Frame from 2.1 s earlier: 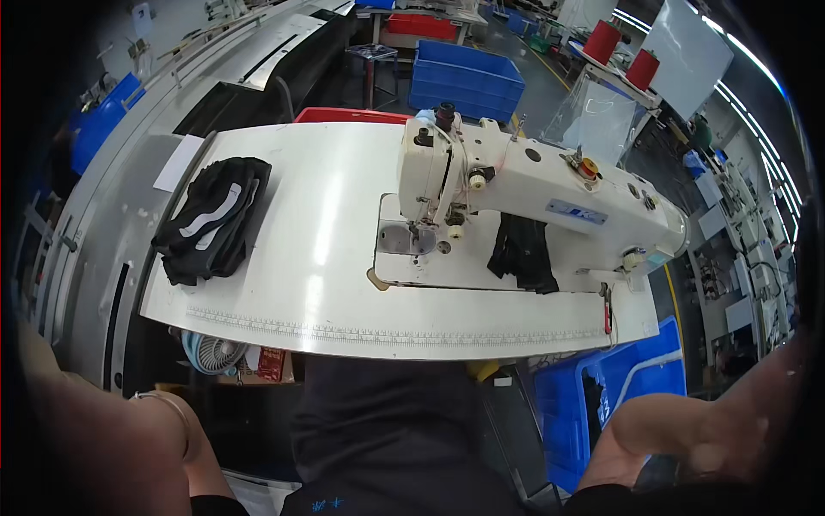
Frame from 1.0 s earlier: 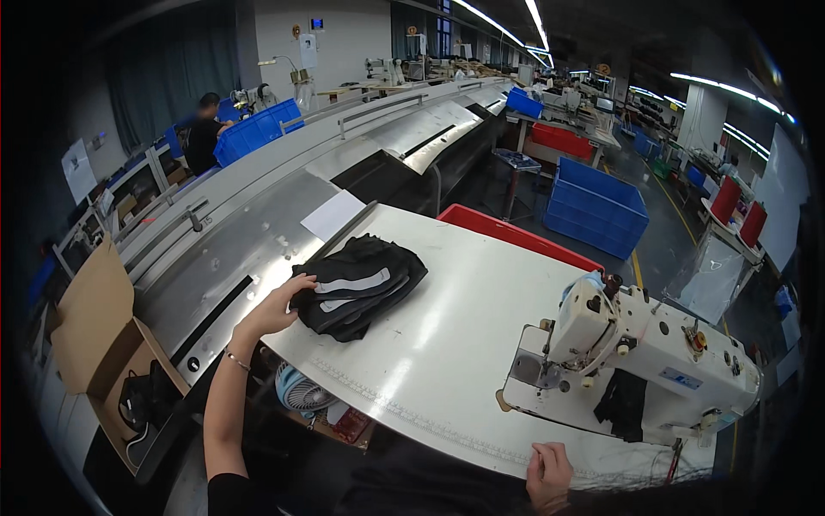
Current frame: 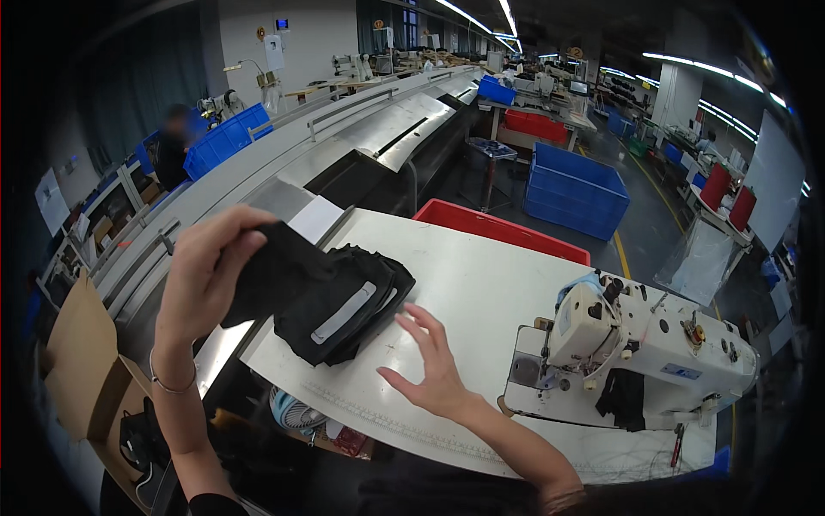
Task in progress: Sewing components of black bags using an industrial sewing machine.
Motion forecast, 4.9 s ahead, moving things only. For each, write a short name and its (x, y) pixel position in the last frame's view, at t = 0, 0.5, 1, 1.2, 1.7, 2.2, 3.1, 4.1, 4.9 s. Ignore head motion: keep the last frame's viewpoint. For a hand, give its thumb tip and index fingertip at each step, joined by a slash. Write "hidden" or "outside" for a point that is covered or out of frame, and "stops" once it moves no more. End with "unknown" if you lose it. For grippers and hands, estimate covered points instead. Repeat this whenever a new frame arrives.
black fabric bag with label: (275, 273) (460, 427) (437, 405) (441, 395) (466, 417) (480, 399) (499, 373) stops
left hand: (260, 233)/(268, 224) (505, 371)/(491, 368) (438, 419)/(434, 414) (431, 411)/(430, 405) (508, 363)/(509, 357) (526, 345)/(531, 329) (496, 327)/(502, 321) (608, 344)/(600, 339) (627, 399)/(613, 402)
right hand: (380, 373)/(397, 316) (461, 439)/(453, 450) (457, 483)/(452, 463) (468, 439)/(456, 417) (495, 455)/(493, 431) (517, 436)/(512, 420) (612, 378)/(616, 370) (612, 328)/(615, 323) (694, 452)/(690, 439)

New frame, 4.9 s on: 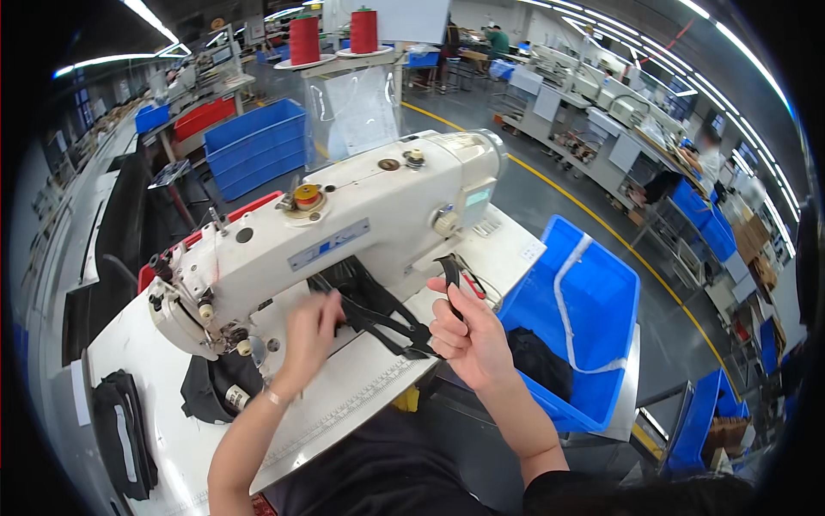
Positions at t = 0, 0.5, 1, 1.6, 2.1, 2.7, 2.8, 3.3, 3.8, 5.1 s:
black fabric bag with label: (219, 388) (219, 388) (219, 388) (219, 388) (219, 388) (211, 390) (211, 390) (193, 384) (195, 394) (192, 397)
black zipper strip: (449, 273) (291, 322) (282, 492) (266, 461) (217, 510) (301, 412) (305, 415) (304, 421) (301, 428) (312, 444)
black zipper strip: (393, 335) (393, 335) (378, 355) (361, 375) (387, 338) stops
left hand: (338, 301)/(337, 311) (280, 349)/(302, 353) (288, 496)/(311, 493) (269, 494)/(272, 479) (218, 505)/(250, 492) (274, 435)/(260, 402) (267, 434)/(254, 405) (245, 404)/(235, 393) (253, 416)/(255, 396) (255, 416)/(253, 396)
right hand: (456, 288)/(430, 283) (328, 307)/(316, 288) (346, 287)/(339, 286) (333, 411)/(322, 435) (372, 467)/(376, 458) (311, 423)/(291, 401) (312, 418)/(274, 394) (308, 394)/(282, 384) (300, 403)/(280, 394) (319, 394)/(302, 383)

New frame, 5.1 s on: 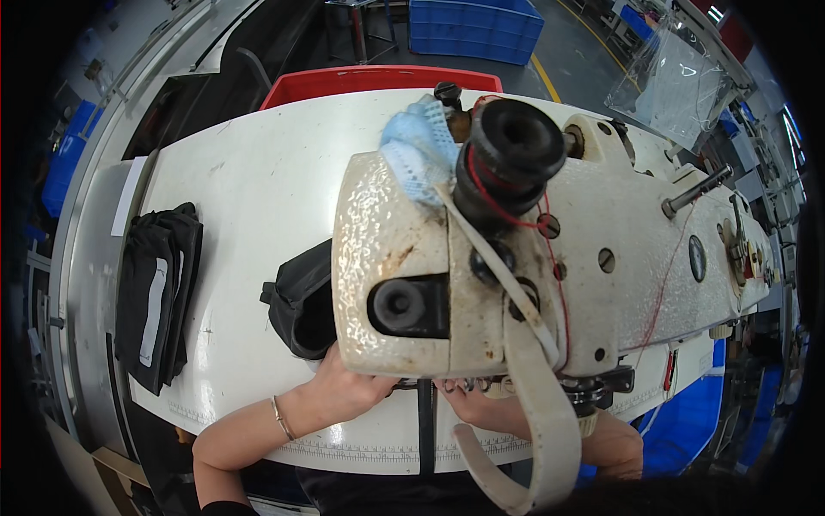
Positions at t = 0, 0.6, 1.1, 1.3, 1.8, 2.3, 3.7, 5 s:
black zipper strip: (427, 426) (427, 421) (427, 424) (426, 423) (427, 418) (426, 416) (422, 416) (428, 394)
left hand: (387, 373)/(405, 355) (386, 379)/(405, 362) (405, 383)/(418, 361) (397, 390)/(415, 369) (398, 361)/(413, 346) (396, 363)/(413, 342) (359, 343)/(391, 326) (389, 387)/(390, 376)
right hand: (472, 376)/(461, 350) (464, 385)/(446, 359) (470, 377)/(447, 356) (456, 401)/(436, 377) (475, 355)/(456, 343) (472, 365)/(460, 345) (462, 394)/(438, 380) (444, 440)/(419, 428)

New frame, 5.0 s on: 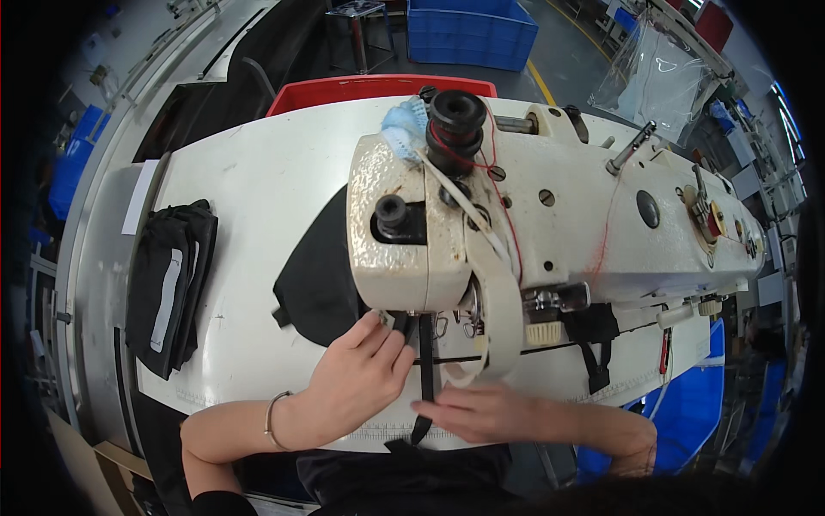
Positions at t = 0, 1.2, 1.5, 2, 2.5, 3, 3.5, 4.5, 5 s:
black fabric bag with label: (322, 284) (351, 324) (342, 271) (365, 355) (365, 357) (369, 355) (359, 346) (315, 209) (326, 242)
left hand: (390, 365)/(390, 353) (323, 372)/(328, 357) (319, 345)/(341, 325) (396, 447)/(413, 432) (400, 450)/(415, 434) (402, 448)/(420, 430) (402, 401)/(421, 372) (394, 360)/(412, 338) (387, 357)/(412, 331)
right hand: (443, 420)/(418, 406) (448, 455)/(437, 437) (452, 458)/(442, 441) (447, 465)/(439, 445) (446, 467)/(438, 447) (448, 469)/(439, 448) (449, 423)/(441, 403) (451, 378)/(433, 349) (451, 359)/(430, 340)

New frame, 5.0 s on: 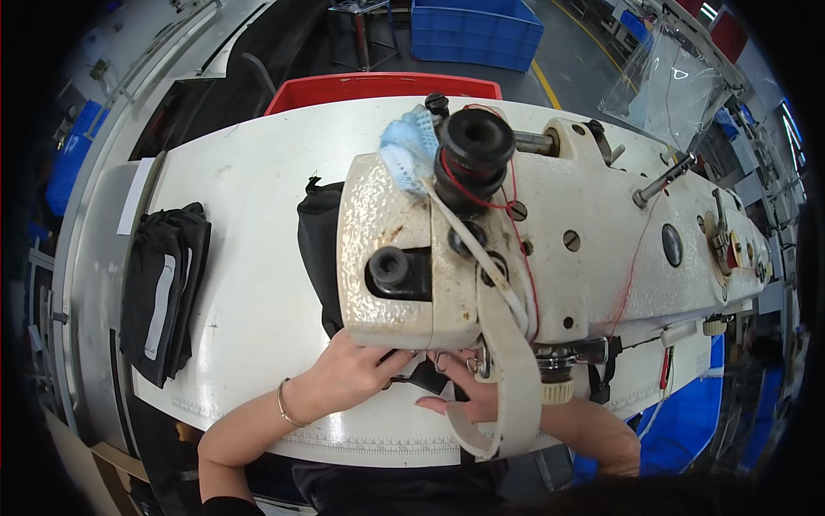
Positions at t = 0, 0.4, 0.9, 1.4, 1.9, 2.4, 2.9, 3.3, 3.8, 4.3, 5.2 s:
black fabric bag with label: (321, 252) (325, 211) (301, 351) (249, 364) (264, 362) (251, 355) (267, 299) (282, 288) (287, 298) (293, 336) (306, 339)
black zipper strip: (432, 377) (469, 418) (392, 468) (417, 410) (410, 406) (387, 402) (409, 389) (421, 397) (425, 386) (428, 438) (428, 438)
left hand: (385, 371)/(411, 345) (387, 333)/(407, 312) (374, 416)/(387, 407) (352, 380)/(354, 346) (375, 369)/(389, 337) (370, 344)/(371, 331) (404, 282)/(415, 251) (420, 293)/(428, 248) (295, 391)/(299, 364) (267, 346)/(256, 321) (299, 317)/(298, 280)
right hand: (450, 374)/(429, 355) (447, 348)/(441, 316) (412, 464)/(406, 451) (379, 366)/(385, 364) (389, 350)/(380, 348) (404, 412)/(378, 389) (447, 359)/(425, 341) (464, 361)/(434, 344) (442, 473)/(417, 456) (343, 357)/(339, 315) (352, 360)/(351, 347)

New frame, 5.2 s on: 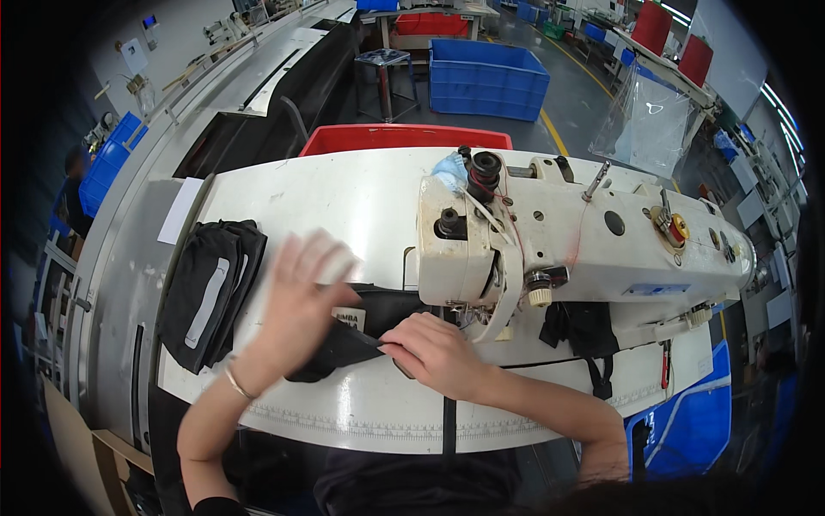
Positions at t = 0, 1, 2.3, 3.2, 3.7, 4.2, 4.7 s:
black fabric bag with label: (351, 330) (330, 301) (306, 328) (324, 337) (323, 314) (329, 311) (338, 309)
black zipper strip: (450, 415) (442, 398) hidden (440, 410) (441, 401) stops
left hand: (347, 312)/(351, 279) (401, 338)/(420, 321) (405, 368)/(423, 346) (418, 372)/(434, 350) (419, 352)/(433, 339) (415, 360)/(429, 345) (418, 362)/(430, 345)
right hand: (388, 350)/(389, 338) (453, 393)/(445, 368) (460, 377)/(448, 363) (457, 386)/(451, 378) (451, 393)/(440, 363) (453, 375)/(439, 357) (458, 377)/(448, 365)

